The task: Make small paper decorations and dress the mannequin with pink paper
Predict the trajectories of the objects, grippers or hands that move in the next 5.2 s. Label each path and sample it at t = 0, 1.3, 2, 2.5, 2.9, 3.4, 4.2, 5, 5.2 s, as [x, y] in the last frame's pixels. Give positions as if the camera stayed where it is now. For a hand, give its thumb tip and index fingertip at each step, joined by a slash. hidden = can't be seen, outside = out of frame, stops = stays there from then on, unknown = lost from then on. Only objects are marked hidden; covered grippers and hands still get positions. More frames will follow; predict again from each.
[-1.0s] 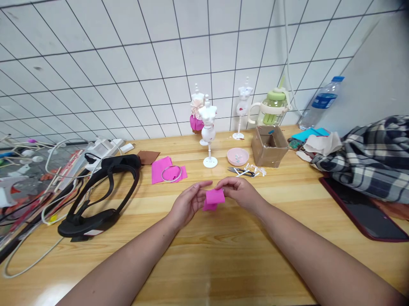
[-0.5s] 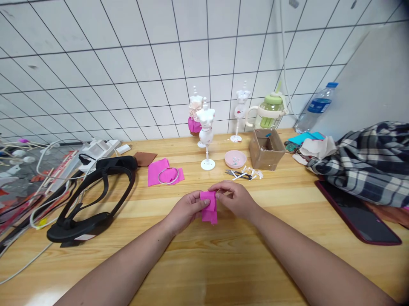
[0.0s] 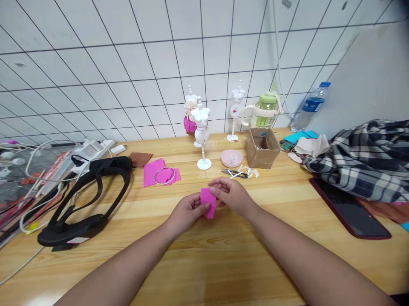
small pink paper piece: [208, 202] [204, 194] [206, 201] [205, 200] [205, 198] [205, 197] [207, 200] [206, 189] [202, 188]
left hand: [215, 205]/[214, 203] [207, 198]/[208, 193] [210, 202]/[209, 197] [207, 197]/[206, 197] [207, 198]/[206, 194] [207, 200]/[206, 195] [201, 192]/[205, 191] [205, 195]/[214, 196] [205, 194]/[209, 197]
right hand: [210, 191]/[209, 188] [209, 200]/[206, 194] [208, 201]/[211, 196] [209, 202]/[210, 197] [210, 201]/[209, 196] [212, 203]/[209, 193] [210, 198]/[209, 188] [212, 194]/[216, 197] [207, 200]/[207, 198]

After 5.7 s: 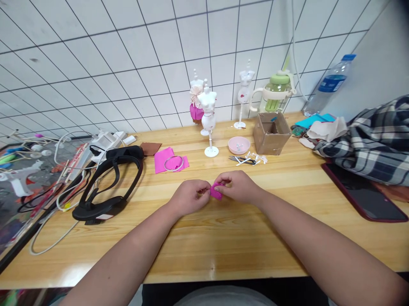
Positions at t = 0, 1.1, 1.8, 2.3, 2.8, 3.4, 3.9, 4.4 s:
small pink paper piece: [216, 191] [213, 175] [211, 177] [211, 176] [206, 175] [208, 180] [207, 175] [202, 174]
black thread snips: [242, 160] [242, 160] [242, 160] [242, 160] [239, 159] [245, 160] [250, 161] [245, 159]
left hand: [207, 194]/[211, 198] [214, 179]/[214, 183] [218, 182]/[218, 182] [217, 182]/[219, 179] [208, 177]/[211, 179] [210, 181]/[212, 182] [209, 177]/[211, 181] [205, 175]/[206, 173]
right hand: [216, 189]/[214, 190] [212, 180]/[217, 180] [212, 178]/[217, 177] [211, 180]/[217, 177] [240, 164]/[238, 162] [247, 164]/[247, 162] [250, 161]/[251, 161] [239, 162]/[236, 155]

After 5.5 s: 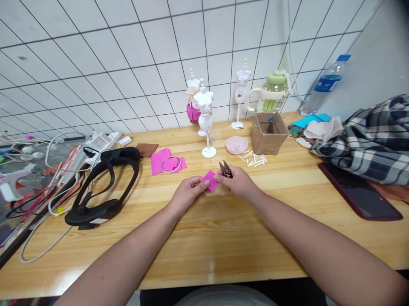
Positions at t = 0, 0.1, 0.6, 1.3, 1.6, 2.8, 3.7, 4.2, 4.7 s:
small pink paper piece: [210, 180] [209, 180] [191, 167] [198, 172] [195, 172] [199, 172] [200, 172] [200, 175] [204, 180]
black thread snips: [226, 171] [226, 171] [221, 180] [204, 201] [204, 202] [204, 198] [205, 197] [211, 184] [210, 190]
left hand: [211, 182]/[212, 186] [211, 182]/[212, 186] [194, 171]/[192, 172] [199, 174]/[200, 179] [197, 172]/[198, 175] [202, 174]/[202, 180] [202, 174]/[202, 181] [201, 177]/[202, 178] [205, 181]/[204, 185]
right hand: [213, 178]/[217, 178] [213, 179]/[217, 179] [211, 178]/[213, 181] [197, 194]/[201, 201] [197, 196]/[202, 202] [197, 192]/[195, 193] [198, 194]/[195, 193] [212, 179]/[214, 195] [210, 186]/[216, 200]

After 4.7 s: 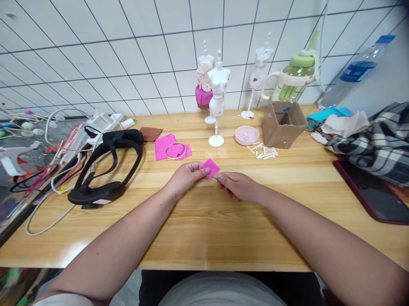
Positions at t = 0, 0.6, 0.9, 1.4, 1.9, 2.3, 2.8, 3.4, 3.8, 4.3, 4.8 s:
small pink paper piece: [210, 168] [212, 170] [213, 170] [213, 171] [213, 170] [213, 170] [212, 168] [206, 160] [208, 162] [208, 162] [205, 159]
black thread snips: [218, 178] hidden hidden hidden hidden hidden [217, 180] [219, 187] [219, 187] [219, 187] [216, 178]
left hand: [212, 170]/[210, 174] [214, 172]/[214, 176] [214, 173]/[214, 176] [214, 173]/[214, 176] [214, 172]/[215, 176] [214, 172]/[214, 175] [213, 169]/[213, 171] [208, 162]/[205, 165] [210, 163]/[209, 167] [210, 164]/[210, 168] [207, 162]/[207, 164]
right hand: [217, 175]/[221, 190] [215, 178]/[221, 190] [215, 179]/[222, 191] [214, 180]/[223, 190] [214, 180]/[222, 190] [214, 180]/[223, 189] [215, 178]/[222, 188] [211, 177]/[214, 186] [211, 177]/[211, 185] [212, 175]/[214, 186] [215, 175]/[215, 186]

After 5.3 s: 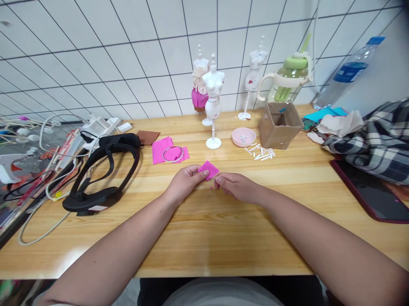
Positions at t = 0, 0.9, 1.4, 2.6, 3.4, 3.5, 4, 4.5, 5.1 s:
black thread snips: [216, 179] [217, 180] [216, 180] [219, 189] [220, 190] [220, 190] [217, 180] stops

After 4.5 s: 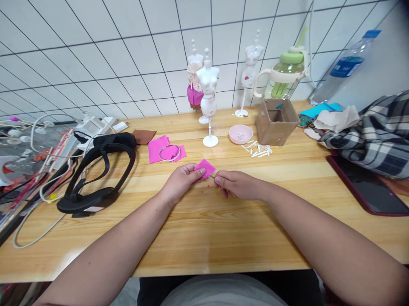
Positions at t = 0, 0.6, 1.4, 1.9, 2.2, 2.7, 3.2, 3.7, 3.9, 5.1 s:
small pink paper piece: [206, 168] [207, 170] [208, 172] [207, 172] [208, 171] [200, 162] [203, 164] [204, 164] [204, 164] [205, 169]
black thread snips: [214, 178] [214, 179] [215, 180] [215, 180] [215, 180] [218, 188] [216, 186] [216, 186] [216, 187] [212, 177]
left hand: [207, 171]/[209, 172] [208, 173]/[210, 175] [209, 174]/[212, 174] [208, 173]/[210, 175] [208, 173]/[210, 174] [201, 164]/[201, 165] [205, 166]/[205, 169] [205, 167]/[204, 170] [205, 167]/[204, 169] [206, 171]/[207, 172]
right hand: [215, 179]/[218, 189] [214, 181]/[220, 190] [216, 181]/[222, 190] [215, 180]/[223, 189] [215, 181]/[222, 189] [209, 179]/[211, 187] [208, 177]/[203, 181] [208, 177]/[204, 181] [207, 178]/[203, 180] [211, 177]/[216, 188]

